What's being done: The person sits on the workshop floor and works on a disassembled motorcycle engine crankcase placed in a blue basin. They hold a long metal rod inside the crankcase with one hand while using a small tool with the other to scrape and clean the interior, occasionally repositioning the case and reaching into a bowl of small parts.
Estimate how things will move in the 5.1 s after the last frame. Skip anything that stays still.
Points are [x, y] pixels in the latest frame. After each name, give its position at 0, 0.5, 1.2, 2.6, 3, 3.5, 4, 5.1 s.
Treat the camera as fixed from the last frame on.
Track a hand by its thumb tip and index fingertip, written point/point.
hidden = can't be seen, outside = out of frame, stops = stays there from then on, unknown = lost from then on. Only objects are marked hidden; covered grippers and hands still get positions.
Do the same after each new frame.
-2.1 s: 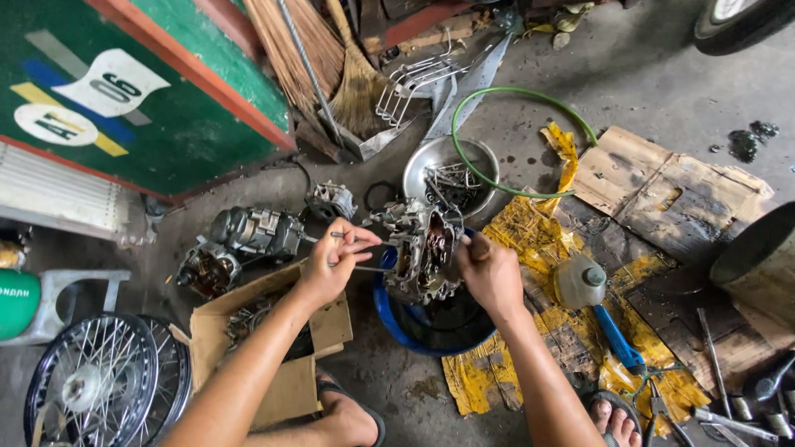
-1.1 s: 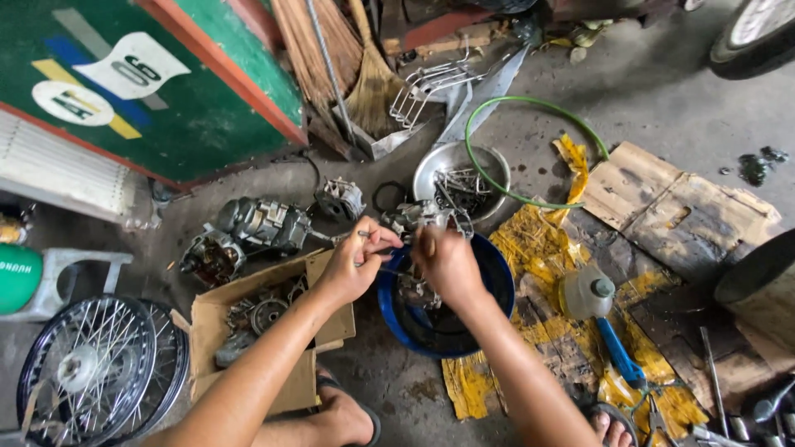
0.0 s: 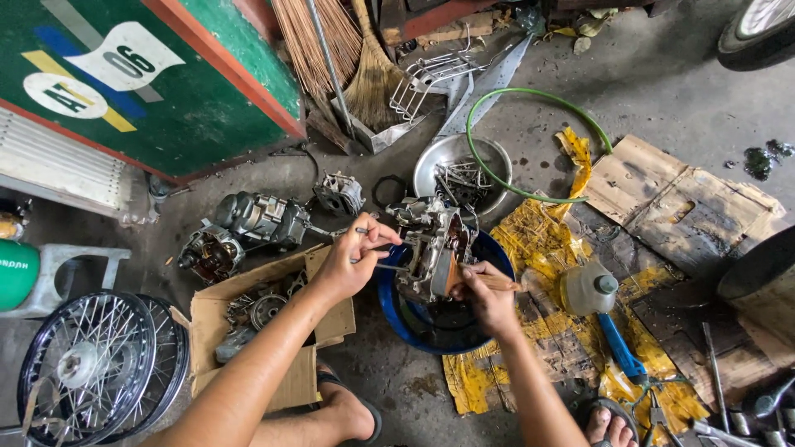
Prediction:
wooden-handled paintbrush: [478, 281] [474, 276] [491, 267] [489, 288] [497, 257] [470, 257] [482, 266] [499, 278]
left hand: [370, 252]/[372, 241] [371, 247]/[370, 240] [368, 247]/[367, 239] [355, 239]/[350, 228] [375, 242]/[359, 238] [400, 235]/[380, 234] [403, 234]/[383, 234] [386, 228]/[366, 225]
right hand: [472, 268]/[468, 269] [463, 273]/[462, 272] [478, 266]/[478, 264] [487, 283]/[492, 276] [494, 252]/[495, 257] [463, 258]/[471, 262] [465, 264]/[474, 268] [490, 274]/[490, 272]

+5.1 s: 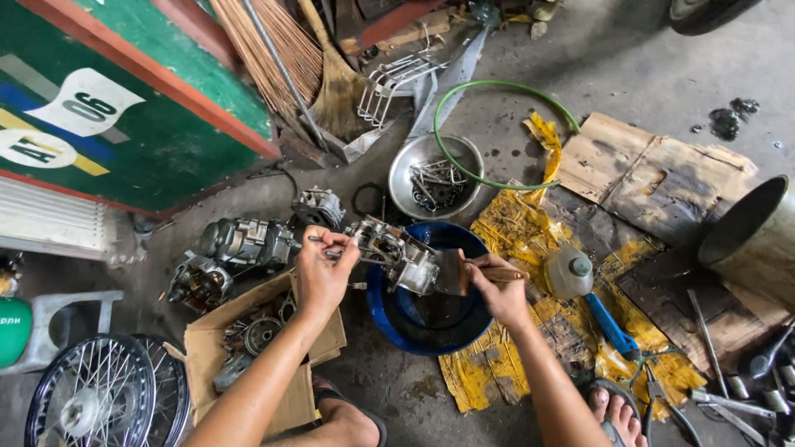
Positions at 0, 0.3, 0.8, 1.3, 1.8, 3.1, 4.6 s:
metal engine crankcase half with long studs: [397, 256] [405, 256] [406, 256] [396, 257] [413, 260] stops
wooden-handled paintbrush: [478, 273] [484, 270] [470, 264] [455, 275] [472, 293] [467, 299] [481, 273]
left hand: [355, 240]/[335, 239] [353, 241]/[333, 243] [368, 239]/[347, 244] [375, 240]/[352, 246] [363, 232]/[342, 240] [354, 232]/[333, 237] [353, 252]/[333, 248]
right hand: [469, 271]/[469, 269] [473, 268]/[482, 275] [459, 259]/[469, 268] [449, 270]/[451, 266] [474, 285]/[473, 287] [465, 291]/[465, 290] [479, 264]/[479, 254]

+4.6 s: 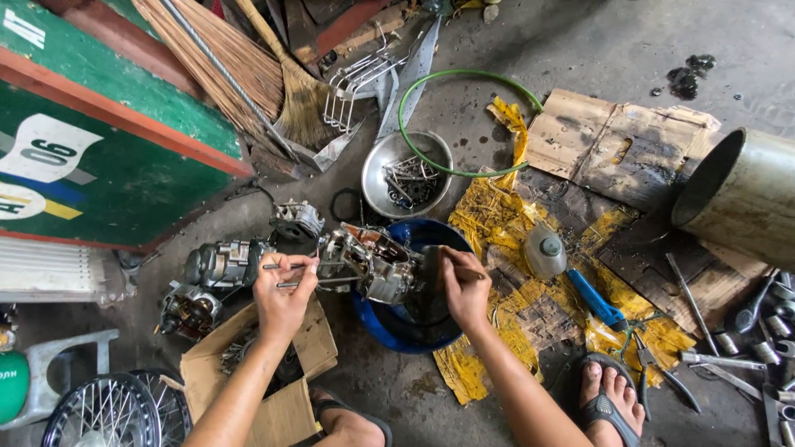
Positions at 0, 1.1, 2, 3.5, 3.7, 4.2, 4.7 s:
metal engine crankcase half with long studs: [376, 262] [380, 263] [380, 262] [376, 260] [373, 268] [358, 267] [362, 266]
wooden-handled paintbrush: [448, 269] [454, 277] [458, 254] [454, 267] [450, 272] [428, 287] [424, 306]
left hand: [311, 267]/[289, 265] [309, 268]/[288, 266] [306, 275]/[288, 266] [302, 277]/[291, 264] stops
right hand: [445, 261]/[445, 250] [449, 266]/[445, 262] [453, 254]/[454, 246] [443, 265]/[444, 260] [442, 269]/[447, 260] [421, 284]/[418, 278] [408, 296]/[412, 292]

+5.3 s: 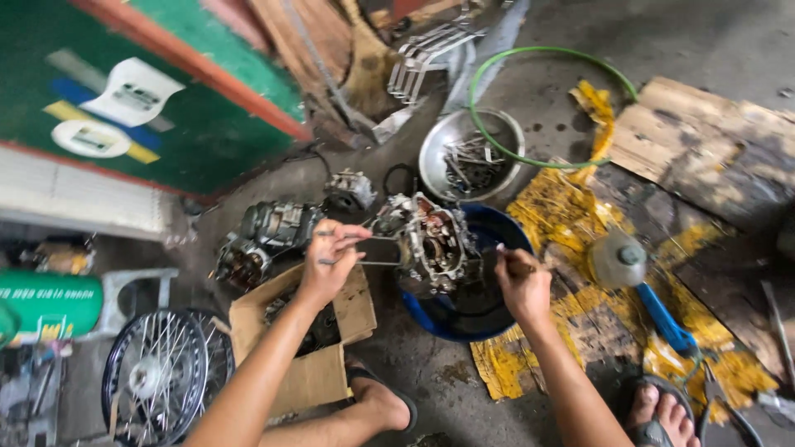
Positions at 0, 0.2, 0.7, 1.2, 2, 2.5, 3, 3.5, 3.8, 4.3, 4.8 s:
wooden-handled paintbrush: [509, 267] [511, 255] [494, 244] [493, 245] [507, 243] [494, 221] [500, 220] [500, 233] [499, 231] [502, 229] [502, 243]
left hand: [351, 248]/[343, 237] [352, 251]/[347, 239] [352, 259]/[344, 245] [350, 263]/[343, 250] [349, 266]/[341, 255] [345, 276]/[336, 266] [347, 279]/[339, 270] [342, 274]/[336, 263] [341, 273]/[335, 261] [343, 269]/[336, 258] [346, 266]/[337, 252]
right hand: [499, 259]/[503, 253] [510, 252]/[518, 239] [492, 249]/[489, 239] [493, 247]/[491, 239] [504, 246]/[506, 239] [491, 218]/[489, 218] [494, 215]/[495, 215] [495, 228]/[493, 225] [491, 232]/[491, 226] [499, 232]/[500, 229] [488, 245]/[487, 240]

